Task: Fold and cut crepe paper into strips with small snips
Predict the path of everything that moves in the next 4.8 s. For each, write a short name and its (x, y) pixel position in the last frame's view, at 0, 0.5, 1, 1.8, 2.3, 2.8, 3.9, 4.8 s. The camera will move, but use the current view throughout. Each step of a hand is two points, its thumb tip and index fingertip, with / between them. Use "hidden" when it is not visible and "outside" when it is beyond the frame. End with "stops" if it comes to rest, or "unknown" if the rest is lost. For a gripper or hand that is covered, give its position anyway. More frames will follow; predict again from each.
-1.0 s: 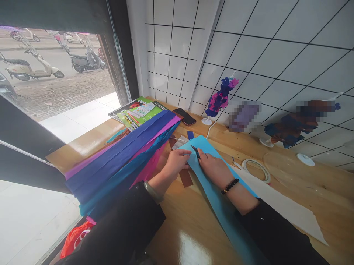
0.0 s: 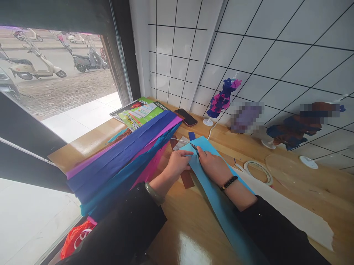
small black and yellow snips: (196, 150) (196, 150) (195, 149) (196, 150) (299, 193) hidden outside outside
folded light blue crepe paper stack: (235, 177) (235, 177) (235, 177) (235, 177) (235, 177) (235, 177) (235, 177) (278, 218)
single light blue crepe paper strip: (216, 200) (215, 200) (215, 200) (216, 200) (224, 215) (227, 225) (242, 223) (199, 230)
left hand: (194, 159)/(194, 155) (195, 158)/(194, 155) (195, 158)/(194, 155) (194, 159)/(194, 155) (190, 152)/(184, 143) (190, 149)/(175, 135) (187, 144)/(183, 135) (188, 152)/(187, 140)
right hand: (201, 158)/(198, 148) (204, 159)/(199, 147) (203, 159)/(198, 147) (202, 157)/(199, 147) (283, 193)/(283, 178) unknown

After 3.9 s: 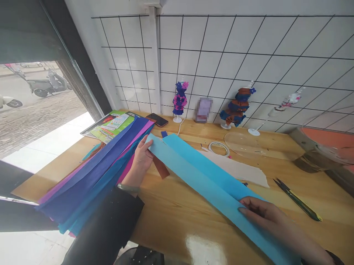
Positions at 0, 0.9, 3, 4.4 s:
folded light blue crepe paper stack: (213, 171) (216, 173) (107, 145) (117, 146)
single light blue crepe paper strip: (205, 189) (178, 209) (185, 210) (228, 201)
left hand: (153, 141)/(150, 135) (158, 148)/(154, 138) (107, 137)/(117, 131) (200, 181)/(191, 178)
right hand: (239, 209)/(243, 217) (255, 198)/(255, 202) (193, 213)/(188, 210) (264, 210)/(250, 196)

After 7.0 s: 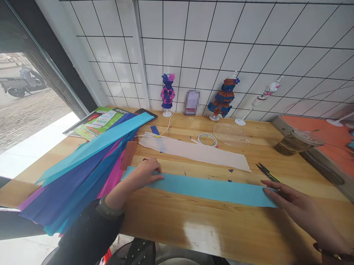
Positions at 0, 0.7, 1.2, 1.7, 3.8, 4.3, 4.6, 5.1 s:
single light blue crepe paper strip: (198, 188) (199, 179) stops
white crepe paper strip: (194, 151) (194, 151) (194, 151) (194, 151) (194, 151) (194, 152) (197, 155) (198, 162)
left hand: (164, 178)/(160, 173) (170, 192)/(174, 168) (170, 190)/(174, 169) unknown
right hand: (265, 192)/(260, 185) (177, 201)/(175, 178) (244, 191)/(247, 180) (249, 195)/(256, 182) (244, 189)/(238, 177) (238, 169)/(233, 167) (250, 180)/(244, 175) (258, 190)/(247, 184)

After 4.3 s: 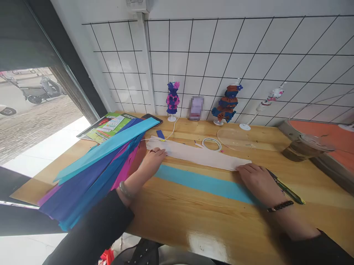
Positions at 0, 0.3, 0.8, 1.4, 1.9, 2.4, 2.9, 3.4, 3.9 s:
white crepe paper strip: (198, 155) (201, 158) (202, 166) stops
left hand: (163, 158)/(167, 155) (162, 155)/(164, 156) (158, 164)/(164, 165) (157, 164)/(164, 165) (158, 164)/(165, 165) (159, 162)/(165, 161) (159, 163)/(164, 164) stops
right hand: (243, 174)/(238, 172) (255, 185)/(250, 180) (265, 195)/(253, 189) (264, 195)/(254, 189) (265, 196)/(254, 189) (266, 191)/(259, 185) (266, 193)/(258, 188) (267, 193)/(257, 188) (279, 187)/(279, 180)

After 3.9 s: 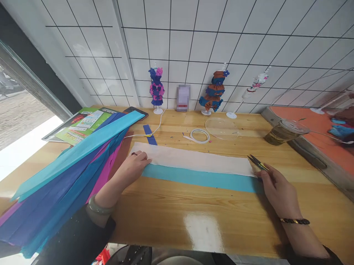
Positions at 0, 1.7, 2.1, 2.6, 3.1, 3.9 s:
white crepe paper strip: (191, 160) (76, 202) (44, 180) (58, 167) (77, 152) (95, 156)
left hand: (143, 162)/(151, 162) (28, 206)/(42, 200) (31, 204)/(41, 200) (76, 185)/(74, 173) (79, 164)/(84, 171) (100, 172)/(97, 163)

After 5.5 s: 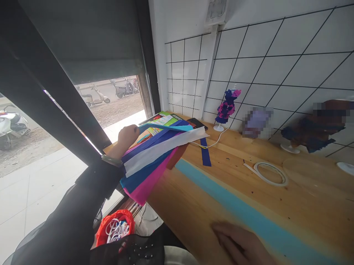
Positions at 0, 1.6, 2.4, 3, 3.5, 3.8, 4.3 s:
folded light blue crepe paper stack: (158, 127) (158, 150) stops
brown crepe paper strip: (176, 156) (176, 156) (176, 156) (176, 156) (178, 154) (182, 155) (208, 205)
left hand: (137, 130)/(137, 135) (142, 148)/(137, 148) (141, 144)/(140, 144) (169, 162)/(169, 165) (171, 161)/(170, 165) (179, 162)/(182, 162) (192, 182)/(192, 182)

